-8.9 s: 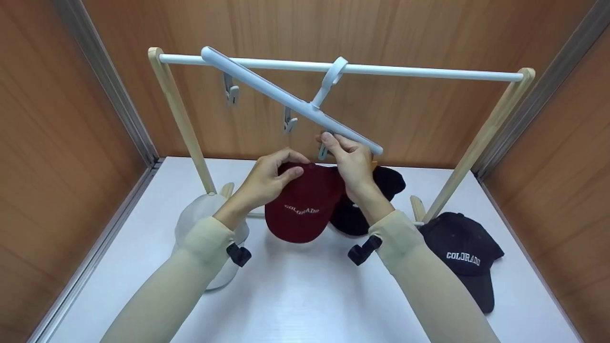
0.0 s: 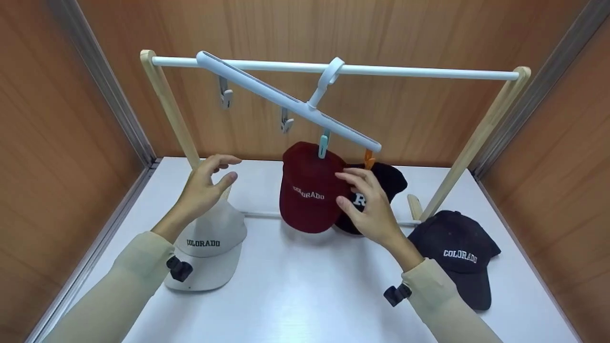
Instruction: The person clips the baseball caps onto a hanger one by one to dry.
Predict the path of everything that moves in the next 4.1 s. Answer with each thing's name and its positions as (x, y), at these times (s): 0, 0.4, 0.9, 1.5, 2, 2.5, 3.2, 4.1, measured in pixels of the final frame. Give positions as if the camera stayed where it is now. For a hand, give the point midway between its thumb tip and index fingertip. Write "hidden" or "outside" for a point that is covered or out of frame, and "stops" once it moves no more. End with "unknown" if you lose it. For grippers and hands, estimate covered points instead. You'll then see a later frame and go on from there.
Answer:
left hand: (233, 169) (209, 179) (193, 188) (192, 194) (196, 196) (195, 199) stops
right hand: (332, 187) (325, 201) (316, 212) (308, 221) (304, 225) (303, 227) (299, 227) (275, 222)

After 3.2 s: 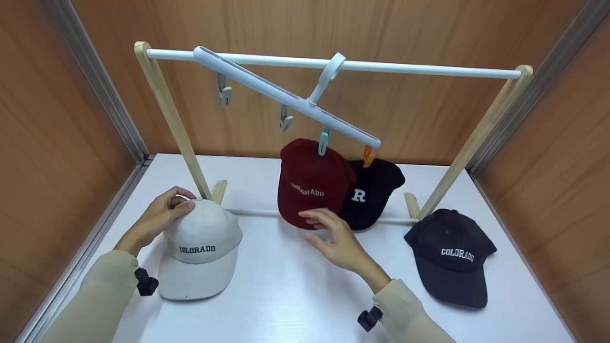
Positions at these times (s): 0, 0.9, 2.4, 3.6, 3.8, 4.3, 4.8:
white Colorado baseball cap: (201, 249) (206, 248) (235, 233) (243, 222) (244, 220) (247, 215) (249, 209)
left hand: (190, 200) (193, 200) (223, 193) (234, 178) (234, 174) (237, 168) (239, 162)
right hand: (298, 226) (274, 221) (245, 196) (257, 186) (259, 183) (262, 177) (264, 172)

